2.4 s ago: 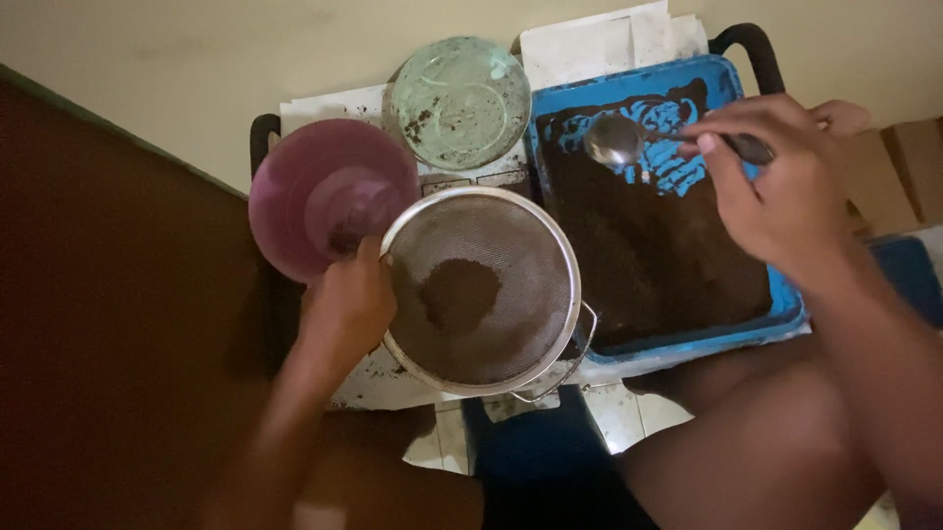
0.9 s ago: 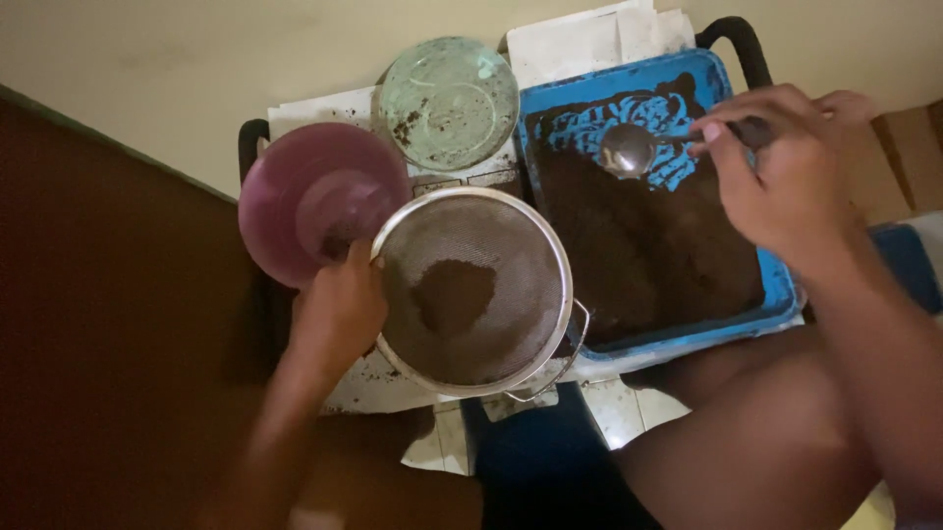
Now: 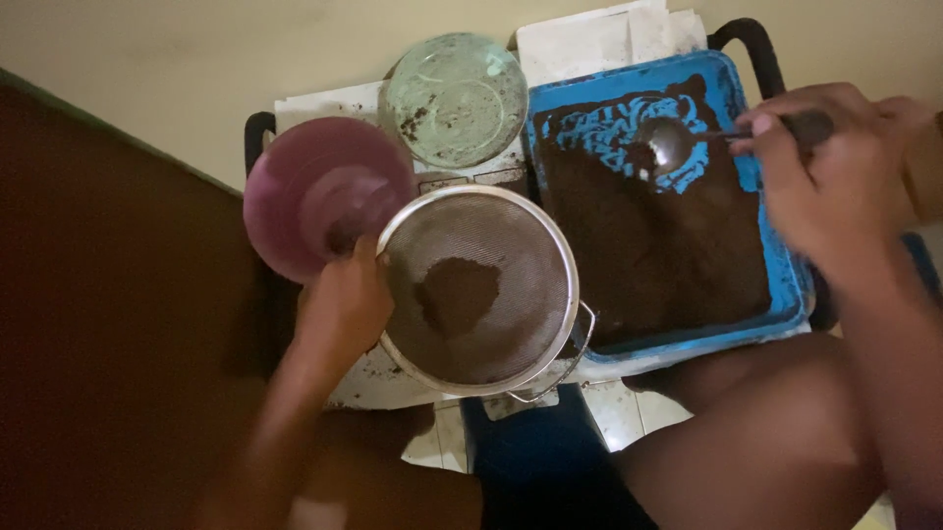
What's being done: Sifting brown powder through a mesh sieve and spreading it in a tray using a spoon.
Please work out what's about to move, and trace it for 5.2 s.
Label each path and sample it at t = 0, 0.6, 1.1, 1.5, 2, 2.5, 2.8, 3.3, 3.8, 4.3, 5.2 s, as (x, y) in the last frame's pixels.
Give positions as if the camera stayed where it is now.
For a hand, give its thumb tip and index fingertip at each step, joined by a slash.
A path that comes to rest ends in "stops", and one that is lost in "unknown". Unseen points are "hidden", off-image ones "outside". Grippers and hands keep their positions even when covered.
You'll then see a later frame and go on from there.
metal spoon with dark handle: (710, 137) (688, 129) (668, 161) (698, 146) (680, 133) (667, 160) (685, 145) (690, 121) (682, 156) (708, 138) (696, 160)
right hand: (766, 121)/(752, 136) (733, 131)/(730, 130) (693, 147)/(679, 153) (738, 138)/(730, 147) (727, 139)/(725, 135) (699, 143)/(680, 154) (724, 140)/(717, 139) (737, 129)/(732, 123) (713, 141)/(701, 148) (753, 144)/(745, 141) (718, 147)/(708, 154)

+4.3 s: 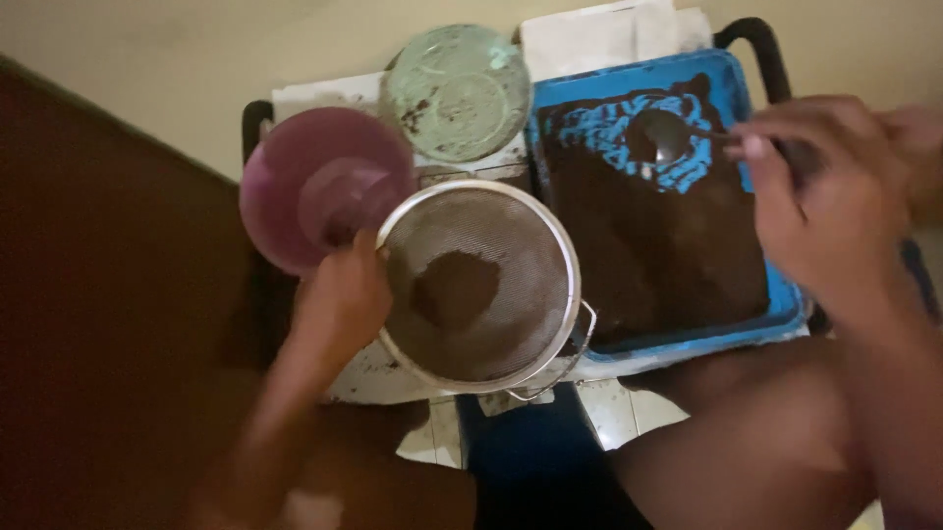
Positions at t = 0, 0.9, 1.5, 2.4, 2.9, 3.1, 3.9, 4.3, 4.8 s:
metal spoon with dark handle: (707, 135) (695, 157) (706, 152) (680, 160) (695, 163) (666, 179) (695, 157) (675, 158) (636, 187)
right hand: (752, 143)/(744, 139) (717, 145)/(706, 152) (736, 142)/(729, 149) (696, 150)/(689, 156) (724, 151)/(717, 155) (721, 191)/(712, 181) (722, 142)/(711, 149) (702, 146)/(688, 156) (685, 212)/(676, 204)

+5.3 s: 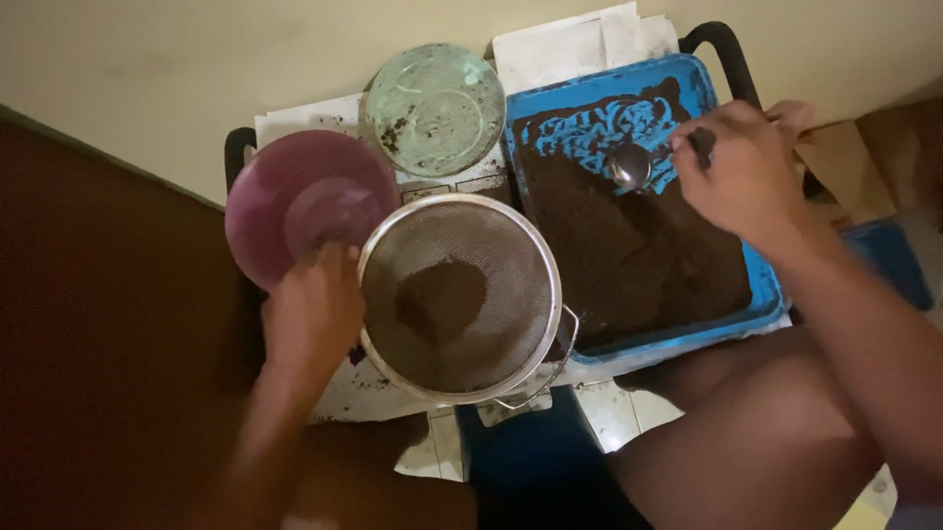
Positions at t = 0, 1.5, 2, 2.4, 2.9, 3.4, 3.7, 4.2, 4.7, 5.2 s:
metal spoon with dark handle: (657, 152) (643, 140) (653, 147) (688, 142) (658, 138) (616, 137) (614, 146) (686, 149) (628, 161) (708, 148)
left hand: (349, 261)/(342, 271) (377, 258)/(356, 219) (376, 260)/(353, 221) (376, 258)/(352, 219) (377, 256)/(351, 222) (395, 256)/(363, 229) (389, 259)/(359, 231) (372, 267)/(351, 235) (374, 272)/(350, 240) (379, 287)/(368, 251)
right hand: (684, 144)/(678, 143) (668, 141)/(655, 132) (685, 154)/(670, 146) (727, 134)/(720, 139) (707, 165)/(689, 155) (637, 136)/(628, 134) (650, 143)/(639, 148) (726, 143)/(714, 142) (685, 194)/(670, 205) (731, 138)/(719, 142)

